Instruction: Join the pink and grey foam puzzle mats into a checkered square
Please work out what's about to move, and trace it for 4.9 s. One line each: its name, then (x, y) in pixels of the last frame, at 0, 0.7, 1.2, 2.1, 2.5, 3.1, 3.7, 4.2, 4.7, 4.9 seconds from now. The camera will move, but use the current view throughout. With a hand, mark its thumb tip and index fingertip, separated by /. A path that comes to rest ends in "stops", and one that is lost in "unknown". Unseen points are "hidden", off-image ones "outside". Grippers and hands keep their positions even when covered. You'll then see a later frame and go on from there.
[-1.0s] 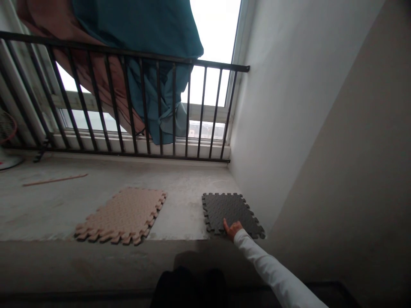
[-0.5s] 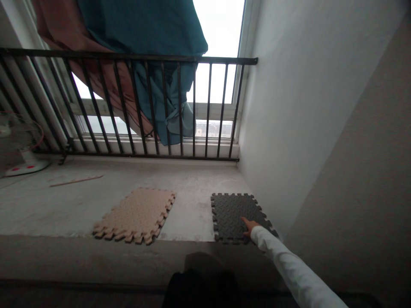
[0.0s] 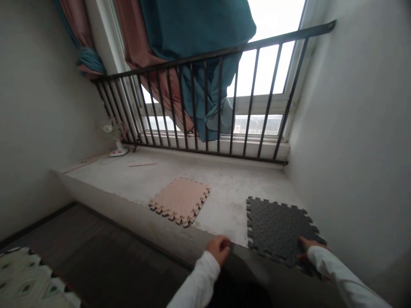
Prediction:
pink foam puzzle mat: (181, 198) (183, 199) (234, 219) (217, 208) (221, 212) stops
left hand: (226, 251)/(230, 243) (202, 212)/(204, 214) (267, 264)/(271, 253) (240, 229)/(243, 227) (249, 239)/(250, 232) (249, 238)/(252, 236) (248, 239)/(250, 240) (250, 242)/(252, 245) (257, 248)/(251, 230) (254, 238)/(252, 226)

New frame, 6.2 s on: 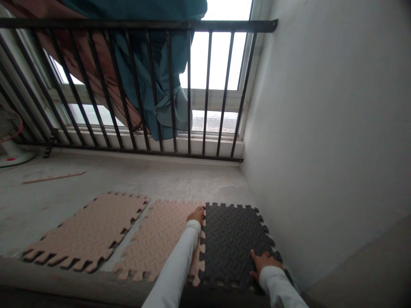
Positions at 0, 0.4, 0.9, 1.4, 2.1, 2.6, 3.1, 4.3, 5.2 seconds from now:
pink foam puzzle mat: (93, 228) (93, 228) (93, 228) (94, 226) (138, 212) (232, 216) (230, 202) (228, 191) (229, 190)
left hand: (201, 217)/(205, 211) (205, 219)/(206, 212) (199, 216)/(200, 209) (97, 262)/(107, 253) (153, 231)/(155, 224) (188, 264)/(175, 243) (188, 263)/(177, 244) (187, 265)/(176, 246) (186, 266)/(176, 246)
right hand: (254, 276)/(252, 251) (255, 277)/(252, 251) (255, 277)/(253, 252) (254, 272)/(251, 251) (252, 270)/(250, 249) (237, 264)/(243, 243) (220, 222)/(232, 213) (218, 204)/(228, 199) (216, 204)/(223, 197)

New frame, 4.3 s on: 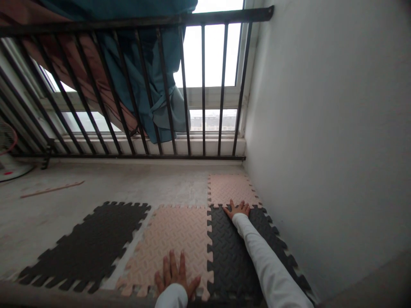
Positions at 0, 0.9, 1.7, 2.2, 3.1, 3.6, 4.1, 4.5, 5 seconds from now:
dark grey foam puzzle mat: (92, 243) (92, 243) (92, 243) (135, 219) (188, 189) stops
left hand: (195, 274)/(182, 254) (194, 275)/(182, 254) (183, 277)/(180, 253) unknown
right hand: (223, 206)/(233, 200) (221, 206)/(228, 198) (232, 212)/(239, 204) stops

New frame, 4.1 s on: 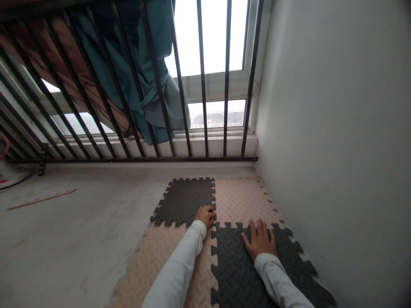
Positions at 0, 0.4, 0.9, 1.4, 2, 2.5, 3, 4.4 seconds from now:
left hand: (212, 218)/(216, 216) (213, 220)/(215, 208) (215, 217)/(212, 205) (186, 220)/(178, 213) (175, 228)/(168, 215) (176, 229)/(170, 215) (176, 229)/(171, 215) (196, 288)/(193, 257)
right hand: (242, 234)/(251, 221) (242, 233)/(251, 221) (243, 233)/(251, 221) (244, 234)/(252, 221) (222, 204)/(229, 195) (204, 189)/(213, 181) (203, 188)/(212, 180) unknown

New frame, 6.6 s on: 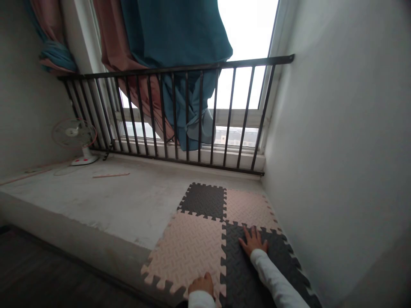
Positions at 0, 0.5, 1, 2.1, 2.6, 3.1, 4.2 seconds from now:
pink foam puzzle mat: (191, 249) (191, 248) (190, 246) (191, 238) (172, 200) hidden (202, 202)
right hand: (240, 238)/(243, 227) (227, 224)/(221, 219) (230, 223)/(222, 218) (230, 223)/(222, 218) (231, 224)/(222, 219) (243, 233)/(241, 221) (265, 258)/(266, 247)

